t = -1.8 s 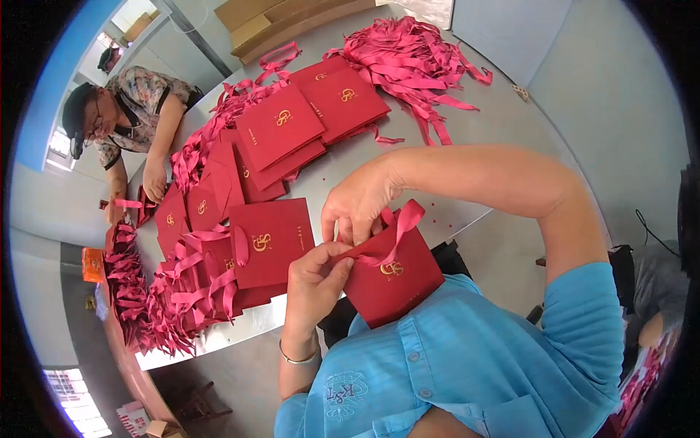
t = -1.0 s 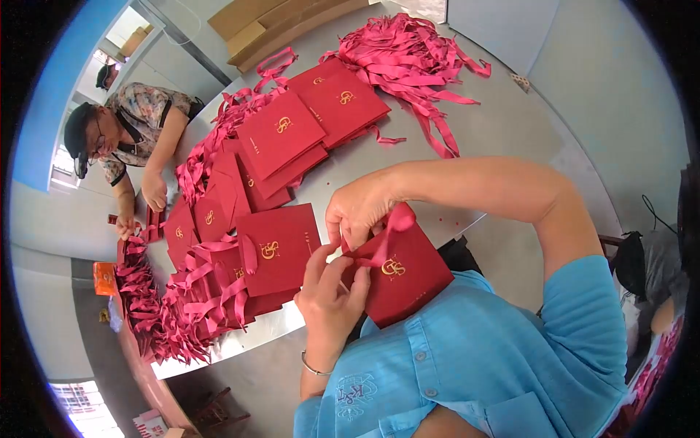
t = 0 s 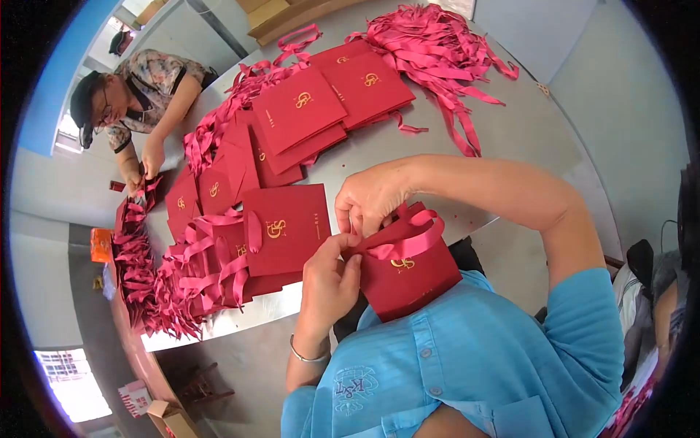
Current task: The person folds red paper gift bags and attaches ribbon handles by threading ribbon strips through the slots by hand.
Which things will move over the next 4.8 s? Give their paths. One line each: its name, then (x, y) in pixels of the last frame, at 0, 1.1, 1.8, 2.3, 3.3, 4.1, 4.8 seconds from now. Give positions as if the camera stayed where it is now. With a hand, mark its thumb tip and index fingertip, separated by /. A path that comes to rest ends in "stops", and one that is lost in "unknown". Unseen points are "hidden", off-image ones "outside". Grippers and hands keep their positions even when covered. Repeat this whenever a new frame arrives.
red gift bag with ribbon handles: (407, 269) (404, 264) (407, 261) (396, 259) (397, 263) stops
pink ribbon handle: (411, 243) (383, 234) (387, 226) (382, 236) (384, 242) (385, 246) (373, 240)
left hand: (352, 256)/(353, 243) (353, 254)/(353, 243) (351, 264)/(343, 249) (357, 237)/(358, 230) (352, 244)/(361, 234) (364, 245)/(364, 232) (354, 229)/(365, 222)
right hand: (373, 244)/(350, 235) (415, 188)/(419, 179) (420, 205)/(418, 205) (414, 211)/(407, 201) (391, 186)/(378, 188) (396, 139)/(365, 145) (384, 242)/(374, 231)

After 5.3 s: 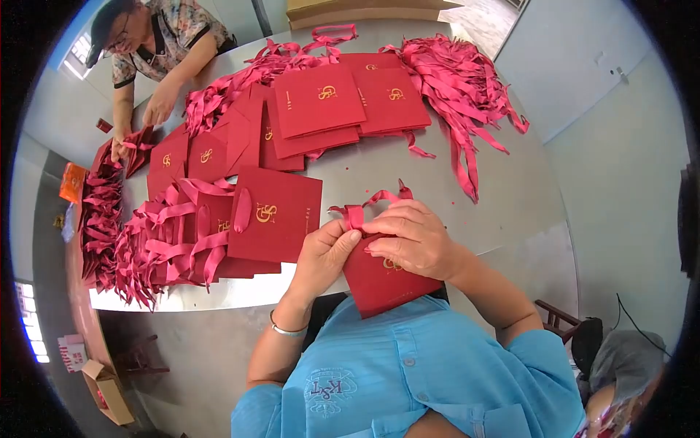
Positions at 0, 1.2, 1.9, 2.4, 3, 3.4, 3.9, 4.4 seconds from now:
red gift bag with ribbon handles: (392, 274) (392, 267) (289, 205) (297, 215) (303, 212) (282, 221) (223, 226) (246, 227)
pink ribbon handle: (355, 219) (359, 224) (252, 198) (268, 208) (277, 207) (253, 217) (200, 222) (221, 223)
stack of red gift bags with handles: (269, 219) (269, 219) (269, 219) (269, 219) (269, 247) (252, 254) (203, 263) (220, 264)
left hand: (356, 231)/(367, 229) (368, 251)/(368, 238) (212, 226)/(203, 208) (221, 243)/(198, 226) (378, 201)/(375, 171) (341, 198)/(335, 174) (274, 209)/(276, 183) (314, 207)/(311, 184)
right hand: (382, 252)/(378, 245) (408, 195)/(416, 201) (268, 182)/(257, 156) (332, 252)/(326, 186) (353, 210)/(344, 173) (374, 173)/(369, 156) (342, 146)/(342, 113) (331, 123)/(336, 94)

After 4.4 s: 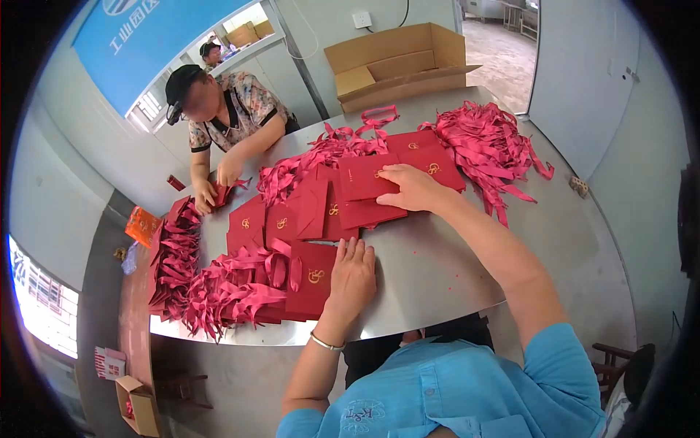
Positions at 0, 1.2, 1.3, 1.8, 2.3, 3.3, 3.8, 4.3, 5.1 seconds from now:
red paper gift bag: (370, 177) (428, 206) (431, 209) (440, 211) (457, 213) (438, 265) (427, 277) (419, 284) (423, 292)
pink ribbon strip: hidden hidden hidden hidden hidden hidden (483, 143) (425, 108) (487, 240)
left hand: (370, 265)/(368, 247) (410, 216)/(388, 199) (409, 217)/(390, 205) (423, 225)/(415, 219) (442, 246)/(427, 226) (433, 244)/(432, 238) (418, 249)/(414, 243) (425, 250)/(413, 249) (429, 257)/(417, 256)
right hand: (381, 198)/(383, 174) (463, 163)/(447, 168) (471, 161)/(447, 157) (458, 177)/(442, 165) (460, 172)/(446, 174) (422, 214)/(415, 215) (479, 143)/(483, 133) (428, 92)/(435, 92) (458, 208)/(456, 192)

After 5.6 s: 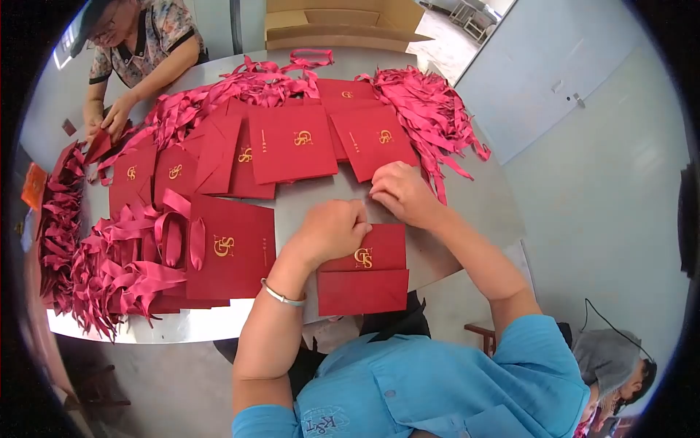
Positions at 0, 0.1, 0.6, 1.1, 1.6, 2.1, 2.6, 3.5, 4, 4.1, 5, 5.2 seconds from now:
red paper gift bag: (362, 268) (366, 274) (395, 296) (390, 295) (408, 300) (413, 304) (410, 303) (412, 310) (412, 311) (412, 311) (400, 298) (399, 298)
pink ribbon strip: (377, 188) (389, 185) (414, 221) (420, 215) (435, 220) (448, 222) (453, 234) (442, 232) (442, 231) (442, 232) stops
left hand: (365, 228)/(356, 224) (368, 231)/(361, 228) (395, 256)/(394, 254) (395, 266)/(402, 258) (403, 271)/(414, 256) (402, 276)/(411, 261) (405, 267)/(411, 259) (402, 282)/(410, 268) (403, 281)/(414, 268) (407, 281)/(416, 270) (395, 263)/(401, 259) (396, 264)/(402, 259)
right hand: (377, 196)/(374, 188) (390, 196)/(389, 191) (420, 237)/(418, 237) (414, 238)/(412, 236) (425, 239)/(423, 235) (421, 246)/(421, 242) (419, 240)/(416, 237) (421, 251)/(419, 248) (421, 253)/(418, 249) (421, 254)/(419, 250) (424, 262)/(431, 260) (423, 261)/(431, 261)

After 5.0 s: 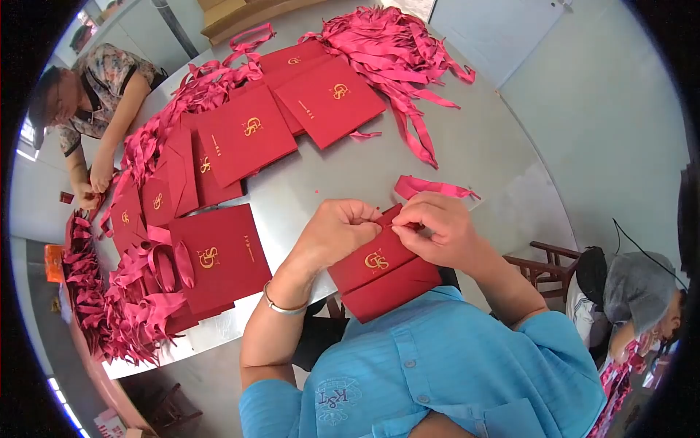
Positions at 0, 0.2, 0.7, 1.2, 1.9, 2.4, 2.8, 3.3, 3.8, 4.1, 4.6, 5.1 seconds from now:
red paper gift bag: (383, 268) (383, 268) (382, 270) (376, 266) (382, 270) (381, 272) (384, 270) (385, 272) (370, 259) stops
pink ribbon strip: (421, 186) (420, 186) (422, 187) (422, 186) (416, 240) (417, 253) (420, 253) (425, 230) (401, 210) (400, 211) (393, 212) (390, 212)
left hand: (374, 229)/(381, 222) (375, 229)/(382, 222) (373, 226)/(380, 220) (367, 218)/(375, 216) (382, 235)/(386, 228) (385, 239)/(390, 232) (383, 237)/(390, 231) (383, 234)/(390, 228) (362, 217)/(365, 212) stops
right hand: (400, 225)/(405, 222) (400, 223)/(405, 223) (399, 224)/(403, 226) (382, 220)/(387, 217) (394, 219)/(367, 210) (400, 233)/(368, 225) (399, 232)/(369, 221) (385, 208)/(366, 195) (368, 156)/(360, 141) (389, 175)/(386, 170) (355, 168)/(368, 168) (354, 164)/(361, 162)

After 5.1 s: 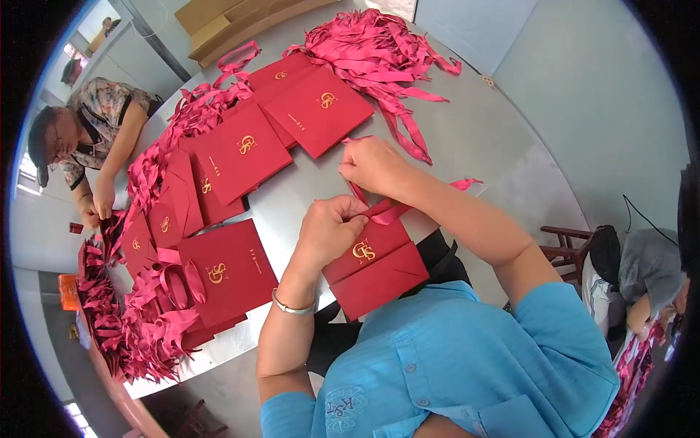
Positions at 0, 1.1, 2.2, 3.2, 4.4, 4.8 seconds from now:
red paper gift bag: (372, 261) (372, 261) (372, 259) (376, 256) (380, 300) (377, 302)
pink ribbon strip: (388, 212) (382, 208) (343, 193) (346, 198) (349, 242) (349, 244)
left hand: (360, 218)/(362, 213) (364, 219)/(370, 204) (355, 215)/(366, 207) (356, 215)/(357, 206) (347, 273)/(346, 261) (341, 300)/(345, 284)
right hand: (347, 170)/(355, 167) (406, 204)/(396, 195) (296, 116)/(290, 139) (334, 121)/(310, 142) (372, 247)/(368, 245) (374, 251)/(370, 250)

